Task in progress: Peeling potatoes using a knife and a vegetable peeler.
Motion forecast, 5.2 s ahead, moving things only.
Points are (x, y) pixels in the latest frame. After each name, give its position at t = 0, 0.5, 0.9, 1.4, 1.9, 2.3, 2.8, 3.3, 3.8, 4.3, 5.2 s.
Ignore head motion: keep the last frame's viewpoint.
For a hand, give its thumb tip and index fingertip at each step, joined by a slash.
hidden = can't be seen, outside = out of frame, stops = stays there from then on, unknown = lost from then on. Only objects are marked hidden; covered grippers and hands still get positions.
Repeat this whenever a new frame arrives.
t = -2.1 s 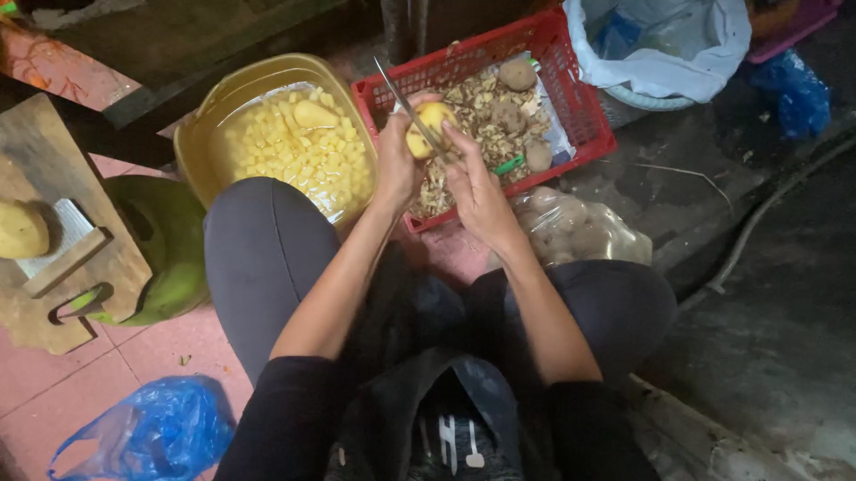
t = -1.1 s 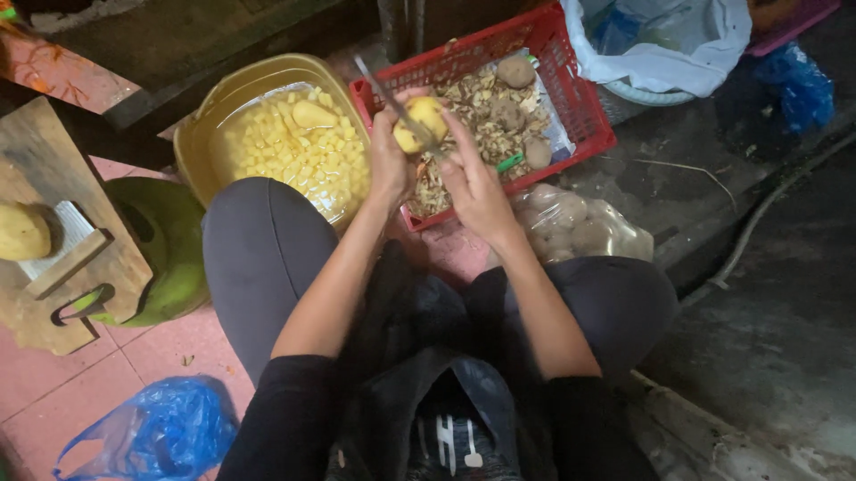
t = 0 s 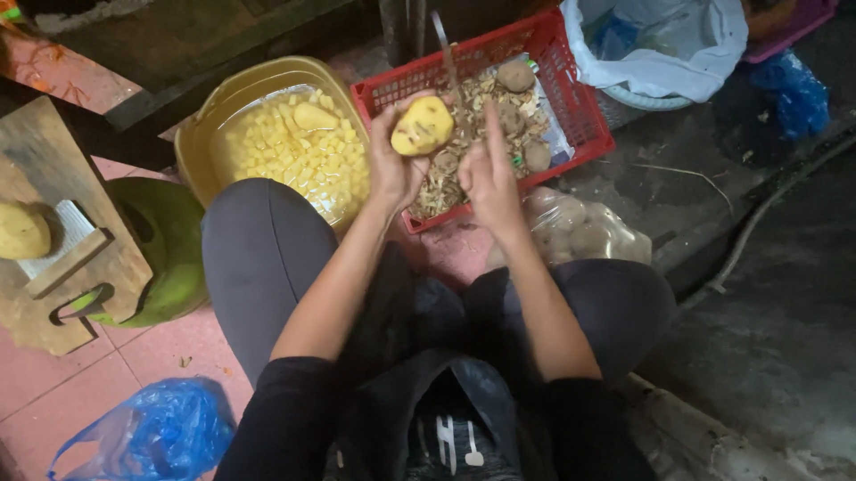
knife with yellow handle: (460, 107) (417, 146) (423, 141) (478, 117) (545, 108) (522, 114) (422, 152) (432, 134) (436, 144) (428, 149) (450, 135)
peeled potato with dark spots: (423, 127) (421, 129) (428, 133) (422, 129) (416, 127) (419, 129) (423, 136) (428, 157) (429, 144) (432, 151) (423, 141)
left hand: (388, 106)/(430, 91) (389, 112)/(427, 101) (402, 126)/(419, 118) (394, 119)/(426, 97) (390, 110)/(422, 90) (384, 95)/(427, 99) (402, 111)/(424, 120) (415, 128)/(432, 137) (395, 114)/(426, 120) (406, 136)/(419, 136) (396, 121)/(415, 127)
right hand: (476, 149)/(491, 103) (437, 168)/(449, 119) (431, 163)/(442, 124) (490, 134)/(468, 133) (524, 125)/(518, 121) (496, 141)/(512, 98) (435, 171)/(449, 121) (449, 154)/(454, 133) (450, 161)/(462, 114) (440, 167)/(453, 127) (468, 150)/(455, 191)

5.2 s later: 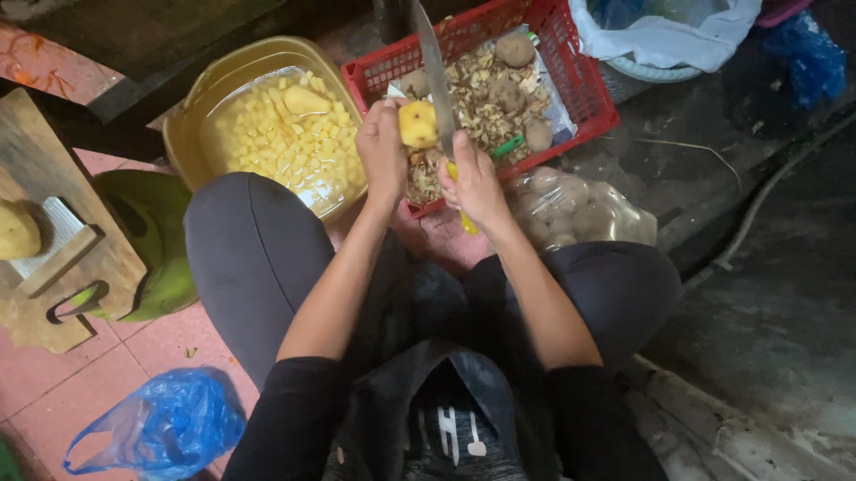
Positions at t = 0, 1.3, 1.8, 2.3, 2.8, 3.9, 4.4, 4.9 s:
knife with yellow handle: (444, 118) (431, 125) (409, 149) (446, 110) (408, 145) (413, 131) (502, 90) (530, 84)
peeled potato with dark spots: (417, 124) (425, 125) (414, 129) (423, 132) (414, 127) (423, 125) (401, 122) (396, 113)
left hand: (388, 104)/(408, 110) (397, 101)/(424, 99) (374, 104)/(414, 111) (386, 107)/(424, 113) (376, 102)/(413, 107) (390, 116)/(406, 111) (372, 110)/(393, 103) (379, 106)/(417, 109)
right hand: (464, 133)/(452, 176) (451, 149)/(464, 95) (424, 169)/(438, 114) (462, 128)/(447, 129) (416, 163)/(437, 112) (428, 151)/(440, 113) (494, 113)/(486, 98) (502, 109)/(524, 81)

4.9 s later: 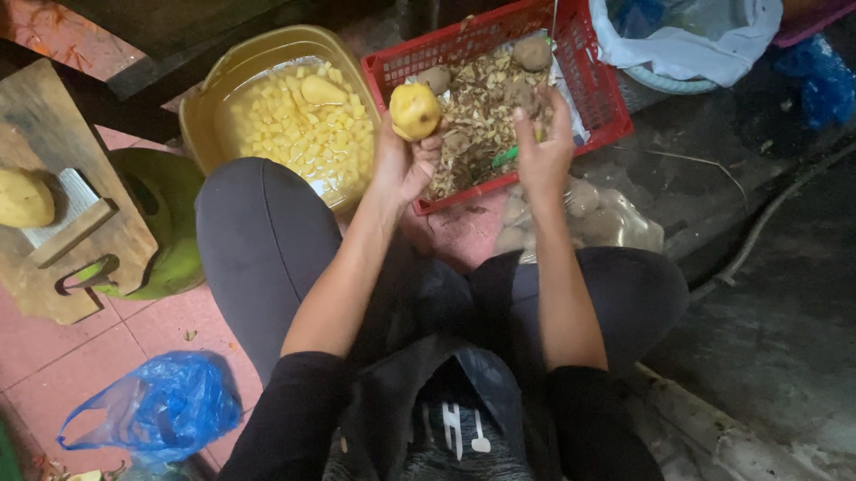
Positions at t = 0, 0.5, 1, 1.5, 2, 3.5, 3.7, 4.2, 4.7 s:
knife with yellow handle: (550, 91) (440, 139) (432, 143) (433, 119) (475, 116) (163, 191) (136, 217) (58, 215) (51, 234)
peeled potato with dark spots: (415, 111) (432, 119) (432, 119) (431, 124) (436, 122) (58, 254) (42, 287) (53, 252) (54, 242)
whole peeled oval potato: (21, 198) (21, 198) (21, 198) (21, 198) (21, 198) (21, 198) (21, 198) outside (20, 152)
crinkle cutter with wooden handle: (66, 219) (66, 219) (66, 219) (66, 219) (66, 219) (66, 219) (66, 219) (30, 203) (66, 180)
left hand: (398, 103)/(435, 109) (403, 95)/(438, 105) (407, 99)/(425, 126) (407, 119)/(427, 116) (405, 102)/(433, 113) (87, 253)/(18, 250) (68, 283)/(9, 290) (85, 251)/(15, 259) (70, 247)/(37, 254)
right hand: (520, 113)/(544, 87) (453, 157)/(468, 106) (444, 163)/(457, 111) (447, 147)/(456, 113) (478, 128)/(475, 100) (223, 206)/(159, 170) (162, 215)/(137, 185) (90, 219)/(47, 202) (133, 234)/(44, 229)

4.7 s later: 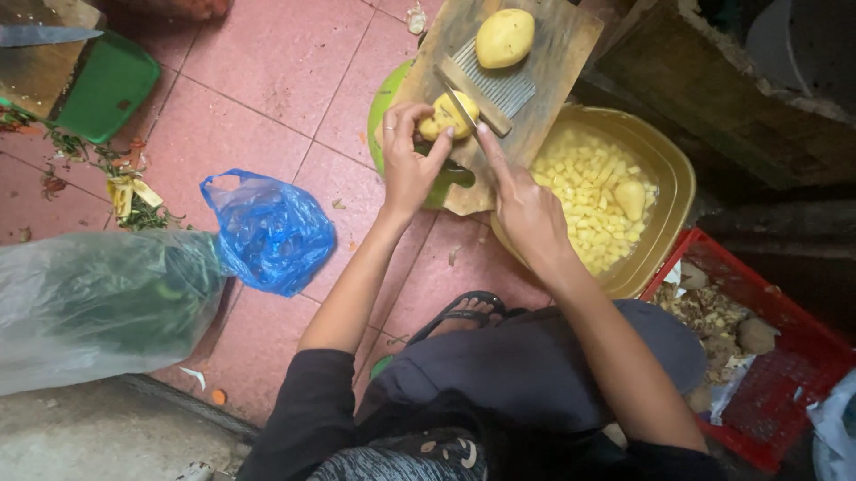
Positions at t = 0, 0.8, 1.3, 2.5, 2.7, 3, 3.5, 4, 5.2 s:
knife with yellow handle: (473, 127) (455, 121) (466, 139) (796, 248) outside outside outside (795, 403) (800, 395)
peeled potato with dark spots: (448, 118) (447, 119) (451, 121) (536, 206) (592, 220) (650, 258) (828, 395) (786, 373) (750, 365)
left hand: (449, 131)/(429, 111) (448, 137)/(427, 118) (449, 136)/(430, 121) (526, 207)/(566, 184) (578, 208)/(625, 199) (641, 234)/(679, 248) (825, 416)/(842, 378) (796, 356)/(786, 356) (761, 340)/(754, 351)
right hand: (504, 184)/(484, 126) (467, 153)/(452, 99) (476, 174)/(497, 180) (761, 278)/(787, 258) (830, 337)/(850, 333) (816, 395)/(855, 395) (832, 464)/outside (779, 423)/outside (814, 415)/(746, 415)

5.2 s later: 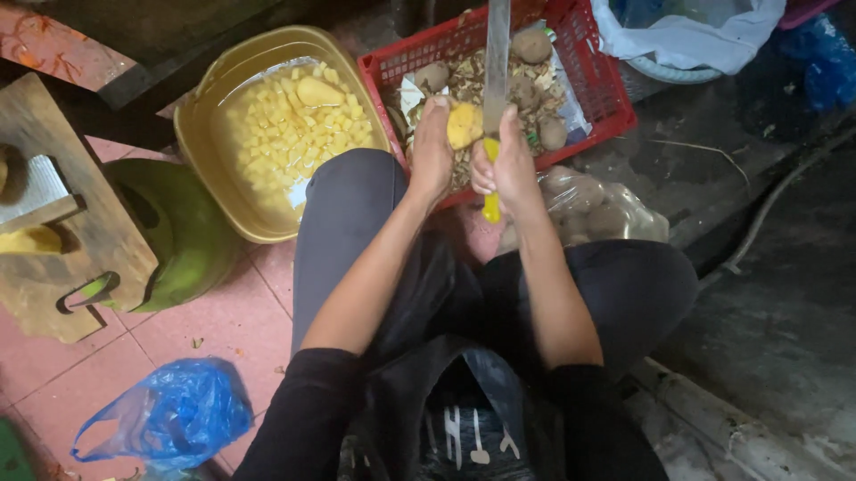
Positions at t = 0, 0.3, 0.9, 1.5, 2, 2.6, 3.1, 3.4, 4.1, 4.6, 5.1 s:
knife with yellow handle: (495, 107) (438, 124) (433, 140) (482, 95) (482, 104) (490, 114) (452, 106) (473, 111) (527, 105) (431, 134) (439, 136)
peeled potato with dark spots: (463, 124) (447, 121) (443, 124) (462, 117) (456, 116) (459, 123) (450, 118) (457, 130) (437, 115) (442, 112) (443, 119)
left hand: (439, 103)/(454, 112) (413, 100)/(445, 106) (420, 112)/(436, 113) (484, 137)/(457, 102) (470, 135)/(458, 104) (453, 118)/(466, 111) (441, 112)/(439, 102) (468, 133)/(449, 113) (421, 95)/(451, 106) (425, 104)/(446, 100) (424, 117)/(439, 113)
right hand: (518, 108)/(493, 165) (456, 153)/(475, 110) (443, 159)/(475, 110) (493, 122)/(478, 120) (494, 122)/(474, 123) (518, 114)/(501, 173) (464, 143)/(474, 103) (484, 136)/(472, 115) (548, 100)/(498, 100) (443, 150)/(481, 100) (447, 154)/(475, 109)

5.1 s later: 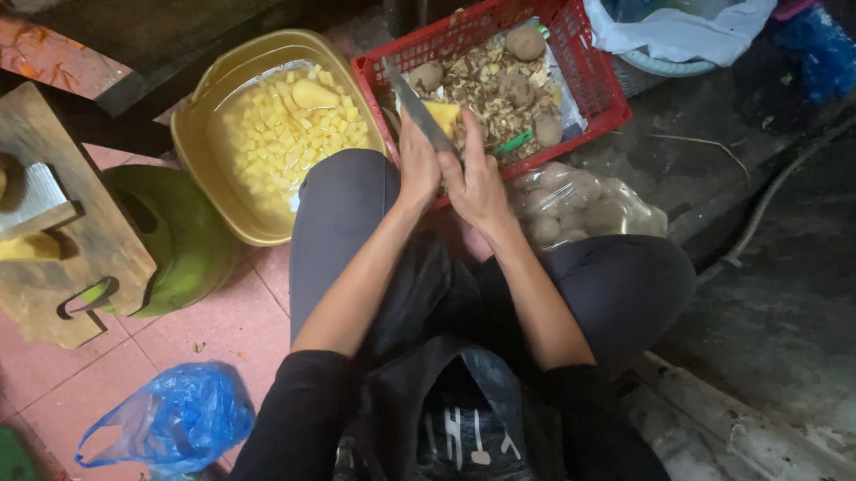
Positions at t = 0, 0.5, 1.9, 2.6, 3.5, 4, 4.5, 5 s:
knife with yellow handle: (436, 136) (448, 111) (429, 131) (443, 119) (488, 113) (470, 104) (434, 142) hidden
peeled potato with dark spots: (440, 119) (448, 121) (432, 111) (454, 115) (451, 121) (428, 113) (445, 124) (457, 136)
left hand: (420, 117)/(435, 113) (427, 116)/(435, 110) (409, 100)/(428, 97) (448, 129)/(443, 101) (429, 93)/(465, 115) (406, 90)/(449, 106) (418, 99)/(450, 117) (430, 106)/(460, 124)
right hand: (444, 154)/(471, 108) (461, 136)/(467, 109) (439, 150)/(466, 104) (454, 144)/(479, 108) (509, 115)/(479, 158) (487, 130)/(504, 89) (434, 157)/(468, 104) (489, 125)/(475, 120)

